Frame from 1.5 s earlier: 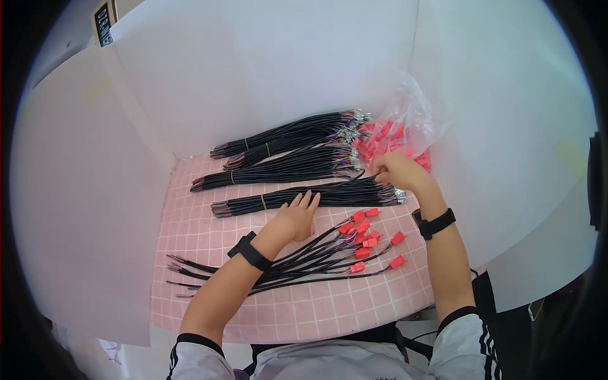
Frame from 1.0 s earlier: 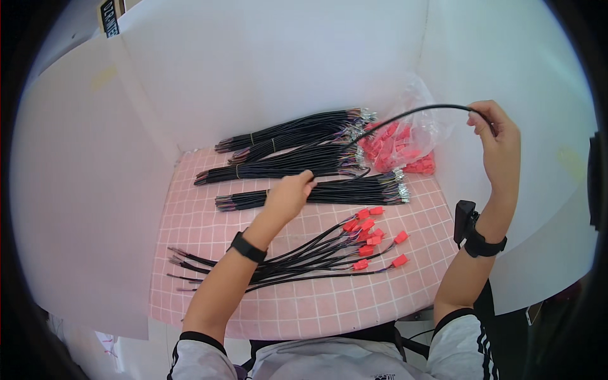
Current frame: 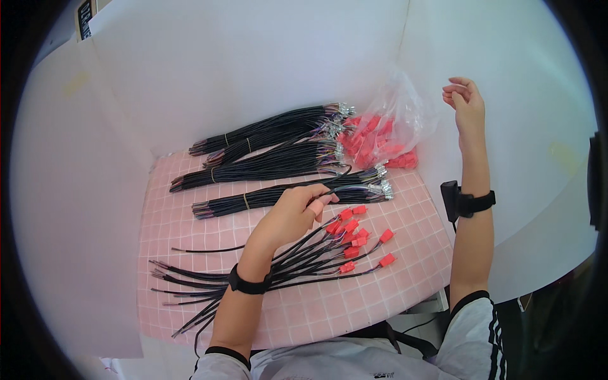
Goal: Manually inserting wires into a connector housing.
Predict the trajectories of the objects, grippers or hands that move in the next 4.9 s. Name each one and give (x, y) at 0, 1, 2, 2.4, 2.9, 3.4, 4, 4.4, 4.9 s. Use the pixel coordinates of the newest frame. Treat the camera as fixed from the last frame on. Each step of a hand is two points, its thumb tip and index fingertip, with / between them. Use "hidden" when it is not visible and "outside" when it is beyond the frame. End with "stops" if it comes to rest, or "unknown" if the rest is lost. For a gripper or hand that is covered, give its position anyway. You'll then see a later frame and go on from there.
black multi-wire cable with metal terminals: (318, 197) (309, 210) (300, 206) (297, 204) (297, 206) stops
handful of red connector housings: hidden hidden hidden hidden (407, 94) (416, 153) (397, 203) (403, 203) (403, 203)
red connector housing: hidden hidden hidden hidden hidden hidden hidden (401, 198) (368, 197)
left hand: (328, 199)/(337, 197) (294, 221)/(307, 205) (289, 215)/(301, 201) (286, 213)/(299, 198) (284, 216)/(299, 201) (279, 219)/(301, 201) (282, 220)/(304, 203) (287, 221)/(305, 207) (295, 213)/(302, 204)
right hand: (450, 91)/(442, 85) (353, 121)/(350, 118) (348, 120)/(345, 117) (360, 114)/(356, 111) (408, 103)/(404, 98) (436, 160)/(427, 147) (406, 197)/(408, 183) (392, 206)/(396, 190) (372, 205)/(370, 191)

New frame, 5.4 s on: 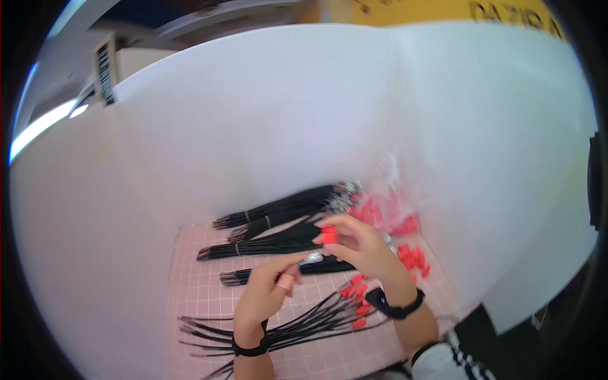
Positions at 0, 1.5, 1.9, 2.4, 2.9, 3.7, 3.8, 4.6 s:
black multi-wire cable with metal terminals: (302, 262) (314, 269) (318, 272) (314, 266) (321, 273) (324, 276) (324, 275) (311, 275)
red connector housing: (329, 235) (340, 237) (338, 245) (340, 246) (341, 228) (344, 239) (345, 238) (339, 242)
left hand: (299, 269)/(310, 259) (307, 258)/(311, 254) (313, 259)/(316, 259) (309, 253)/(310, 253) (317, 260)/(316, 259) (319, 263)/(317, 263) (321, 263)/(318, 263) (322, 267)/(320, 262)
right hand: (330, 249)/(325, 227) (347, 237)/(341, 216) (335, 246)/(329, 236) (329, 250)/(326, 244) (342, 232)/(335, 217) (353, 217)/(339, 233) (354, 216)/(340, 233) (345, 223)/(344, 235)

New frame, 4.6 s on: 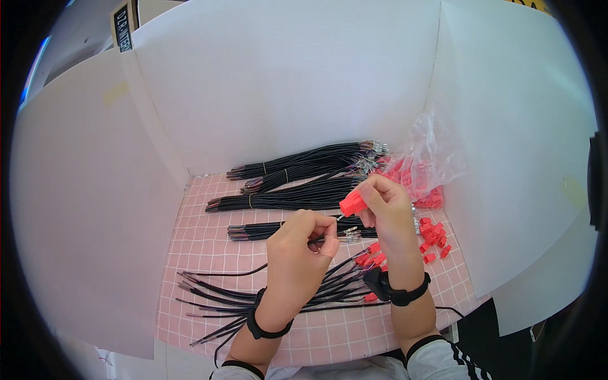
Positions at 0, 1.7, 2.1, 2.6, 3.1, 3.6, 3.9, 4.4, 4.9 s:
black multi-wire cable with metal terminals: (318, 240) (312, 238) (333, 246) (299, 225) (300, 249) (304, 218) (306, 248) (314, 260) (313, 260)
red connector housing: (353, 202) (347, 206) (344, 214) (265, 188) (274, 192) (275, 197) (289, 192) (297, 196) (305, 201)
left hand: (331, 232)/(329, 225) (325, 221)/(326, 214) (338, 219)/(336, 202) (275, 188)/(277, 177) (282, 188)/(283, 181) (263, 188)/(272, 185) (277, 189)/(287, 178) (296, 198)/(298, 179) (304, 200)/(304, 187)
right hand: (362, 181)/(360, 196) (354, 190)/(354, 197) (349, 196)/(344, 200) (314, 214)/(314, 202) (336, 197)/(331, 194) (322, 212)/(324, 199) (331, 206)/(338, 199) (339, 212)/(348, 211) (341, 233)/(348, 230)

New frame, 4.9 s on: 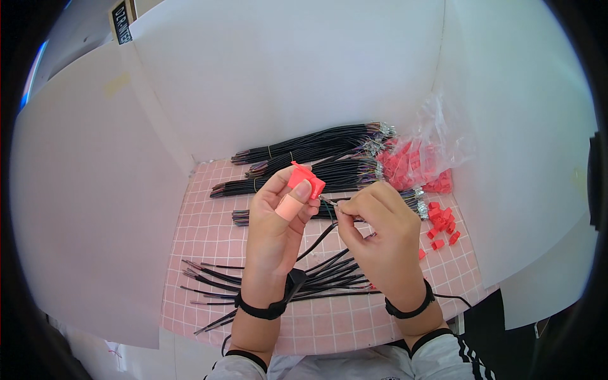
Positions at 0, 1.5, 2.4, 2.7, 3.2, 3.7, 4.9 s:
left hand: (305, 181)/(305, 167) (299, 178)/(292, 153) (293, 180)/(298, 154) (298, 181)/(304, 162) (300, 179)/(303, 161) (297, 179)/(302, 159) (304, 182)/(297, 158)
right hand: (345, 216)/(352, 213) (331, 199)/(336, 185) (343, 207)/(347, 194) (346, 218)/(350, 207) (347, 210)/(346, 198) (339, 204)/(343, 194) (346, 203)/(350, 197)

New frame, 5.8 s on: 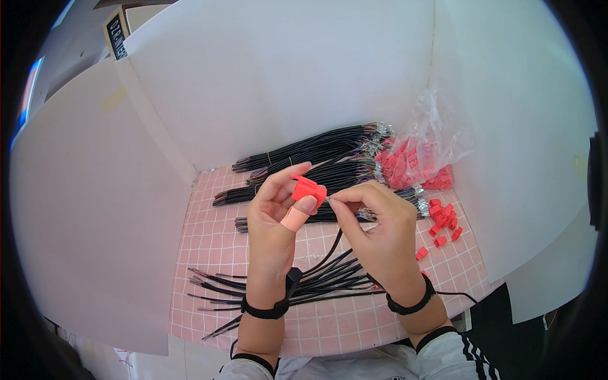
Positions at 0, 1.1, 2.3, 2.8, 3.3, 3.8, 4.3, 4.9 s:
red connector housing: (310, 191) (307, 189) (299, 183) (307, 186) (308, 187) (308, 188) (309, 189) (312, 192)
left hand: (315, 198)/(305, 169) (313, 196)/(300, 175) (297, 189)/(296, 163) (305, 190)/(304, 164) (309, 193)/(303, 165) (310, 194)/(302, 170) (311, 195)/(303, 170) (318, 200)/(308, 174)
right hand: (338, 207)/(342, 201) (335, 202)/(337, 199) (348, 200)/(350, 188) (349, 214)/(351, 205) (352, 215)/(348, 205) (346, 222)/(350, 212) (349, 214)/(346, 202) (345, 201)/(343, 195)

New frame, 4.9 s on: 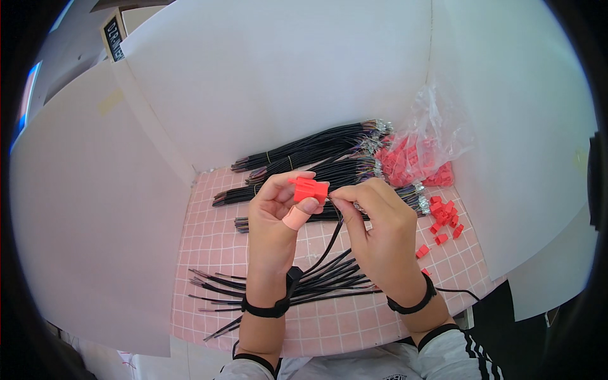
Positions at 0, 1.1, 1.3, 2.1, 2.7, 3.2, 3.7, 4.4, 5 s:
red connector housing: (311, 191) (314, 192) (309, 191) (287, 185) (299, 189) (311, 192) (318, 196) (315, 196) (296, 184)
left hand: (317, 199)/(307, 173) (326, 201)/(308, 177) (317, 199)/(301, 174) (289, 193)/(280, 167) (302, 199)/(293, 170) (313, 204)/(306, 172) (323, 209)/(314, 176) (320, 208)/(309, 173) (297, 191)/(293, 164)
right hand: (345, 200)/(343, 194) (343, 196)/(347, 189) (345, 199)/(348, 190) (345, 196)/(343, 184) (351, 192)/(356, 186) (355, 210)/(362, 204) (347, 208)/(355, 201) (344, 207)/(345, 201) (334, 202)/(335, 189)

